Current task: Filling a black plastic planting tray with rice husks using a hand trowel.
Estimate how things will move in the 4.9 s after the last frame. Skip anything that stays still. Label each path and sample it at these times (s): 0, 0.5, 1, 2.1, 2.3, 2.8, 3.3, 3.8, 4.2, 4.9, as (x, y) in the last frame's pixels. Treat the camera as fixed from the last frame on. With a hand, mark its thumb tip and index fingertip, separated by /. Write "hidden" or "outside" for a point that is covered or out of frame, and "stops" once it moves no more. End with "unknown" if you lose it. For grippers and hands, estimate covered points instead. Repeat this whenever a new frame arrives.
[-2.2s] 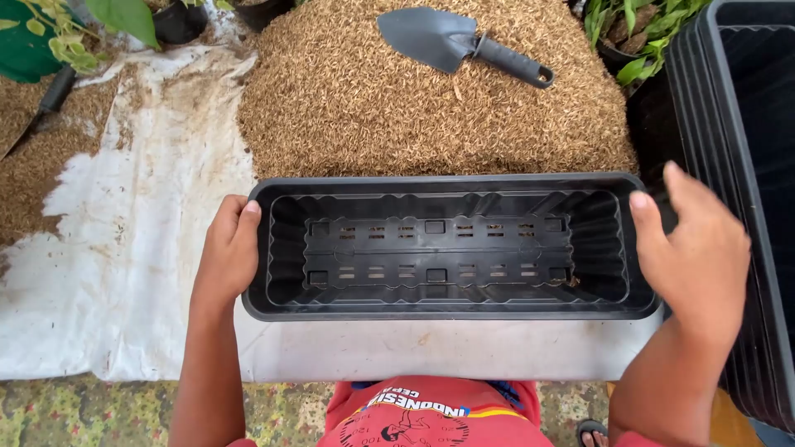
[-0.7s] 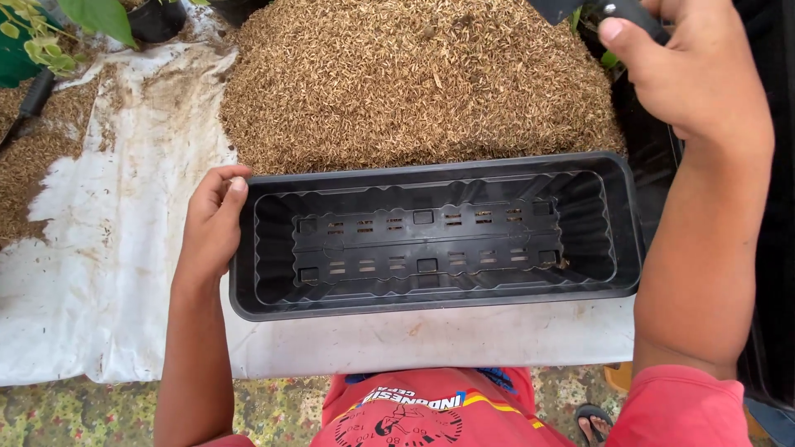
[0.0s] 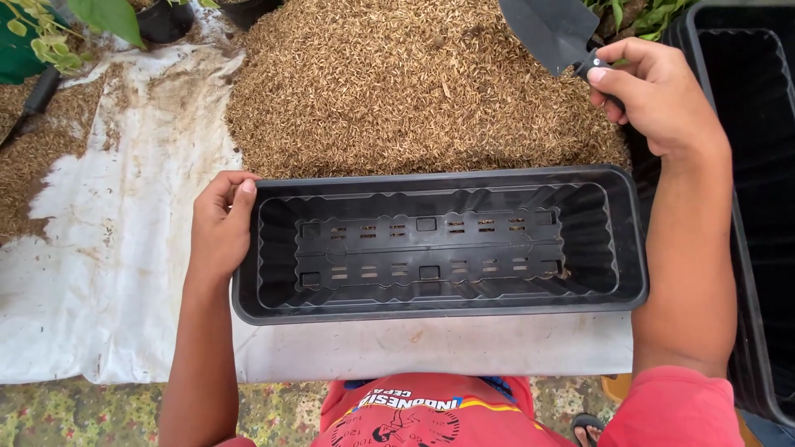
dark gray hand trowel: (579, 60) (560, 70) (632, 81) (633, 102) (638, 96) (596, 110) (584, 143) (508, 120) (449, 128) (452, 102)
right hand: (593, 73)/(594, 66) (583, 86)/(582, 78) (622, 113)/(620, 137) (630, 129)/(626, 149) (636, 125)/(632, 143) (604, 142)/(619, 120) (610, 149)/(623, 137) (525, 130)/(533, 123) (476, 138)/(476, 128) (480, 113)/(491, 115)

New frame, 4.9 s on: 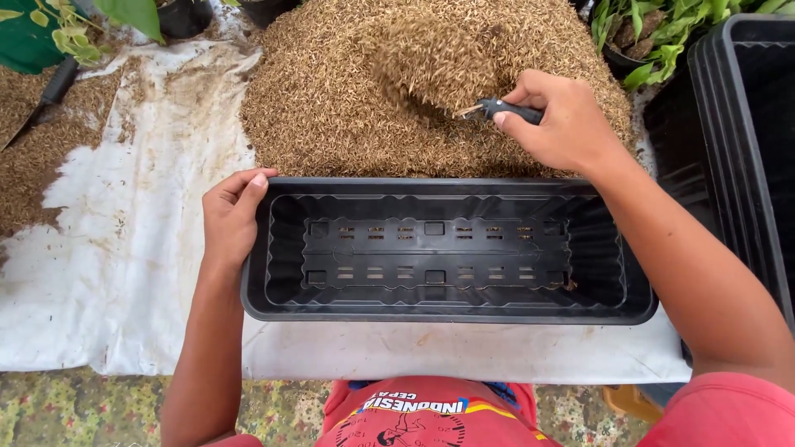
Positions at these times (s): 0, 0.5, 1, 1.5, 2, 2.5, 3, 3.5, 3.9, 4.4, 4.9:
dark gray hand trowel: (472, 103) (474, 108) (376, 229) (373, 233) (655, 128) (534, 115) (509, 109) (531, 119) (548, 116) (512, 129) (414, 227)
right hand: (499, 116)/(511, 118) (500, 123)/(510, 120) (405, 239)/(403, 223) (400, 237)/(394, 238) (678, 139)/(703, 128) (545, 124)/(552, 130) (529, 110)/(532, 108) (561, 127)/(561, 112) (573, 126)/(581, 121) (539, 142)/(545, 136) (441, 232)/(436, 223)

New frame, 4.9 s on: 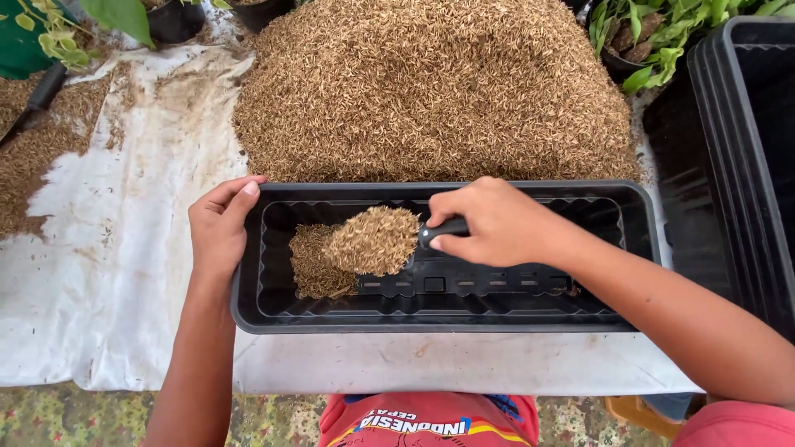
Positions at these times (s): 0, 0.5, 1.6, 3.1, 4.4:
dark gray hand trowel: (411, 237) (455, 233) (528, 98) (530, 142) (708, 97)
right hand: (440, 241)/(434, 232) (484, 242)/(476, 231) (556, 104)/(560, 106) (558, 156)/(555, 146) (740, 123)/(757, 95)

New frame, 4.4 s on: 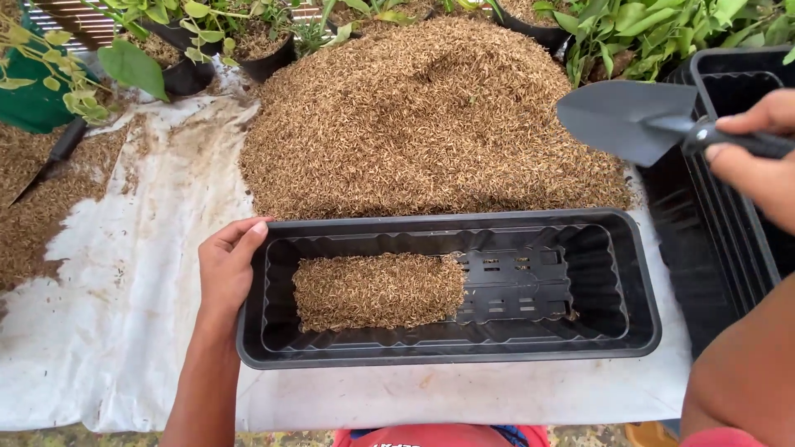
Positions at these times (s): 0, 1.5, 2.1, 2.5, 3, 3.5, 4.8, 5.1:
dark gray hand trowel: (677, 129) (503, 122) (538, 132) (524, 213) (501, 266) (688, 175) (537, 151) (550, 147)
right hand: (709, 151)/(721, 126) (525, 124)/(518, 110) (566, 141)/(562, 137) (555, 223)/(546, 211) (537, 272)/(527, 259) (723, 199)/(727, 180) (550, 148)/(550, 151) (565, 146)/(563, 142)

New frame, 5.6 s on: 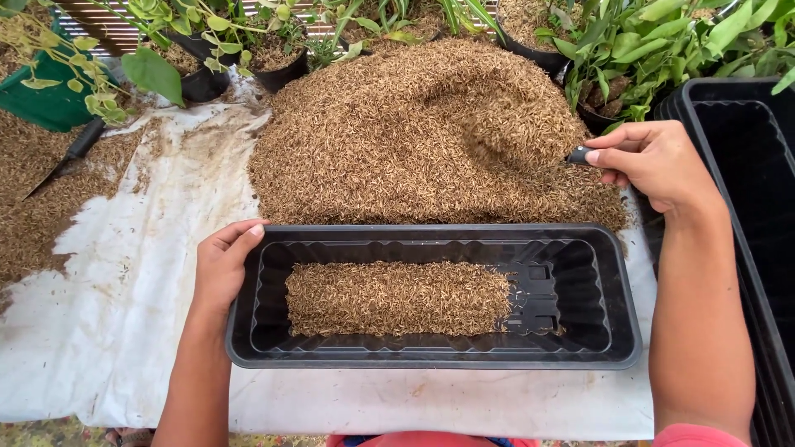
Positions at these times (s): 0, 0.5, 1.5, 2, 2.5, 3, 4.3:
dark gray hand trowel: (563, 153) (560, 220) (693, 204) (636, 188) (587, 166) (554, 155) (582, 174)
right hand: (587, 157)/(583, 147) (587, 227)/(579, 211) (723, 229)/(725, 213) (659, 205)/(662, 192) (607, 172)/(606, 169) (568, 156)/(565, 156) (608, 182)/(604, 166)

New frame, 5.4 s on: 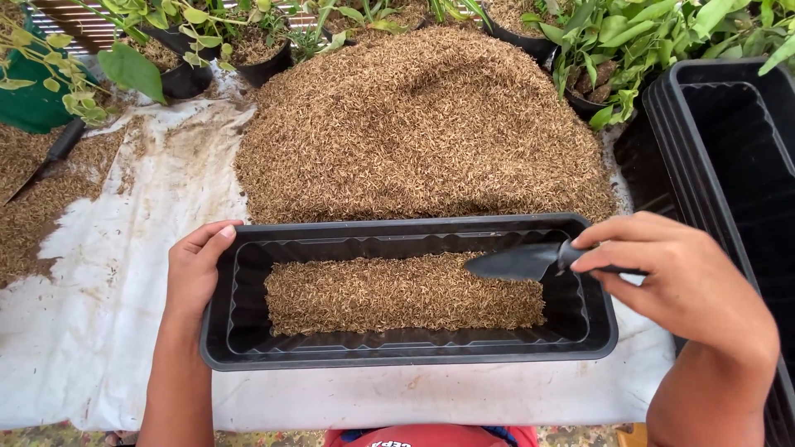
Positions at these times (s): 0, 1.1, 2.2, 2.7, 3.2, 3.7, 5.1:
dark gray hand trowel: (556, 258) (618, 181) (508, 141) (489, 140) (537, 152) (574, 251) (616, 150)
right hand: (594, 271)/(580, 272) (651, 167)/(641, 174) (544, 148)/(533, 134) (503, 150)/(502, 127) (559, 163)/(562, 149) (605, 266)/(600, 248) (657, 161)/(652, 145)

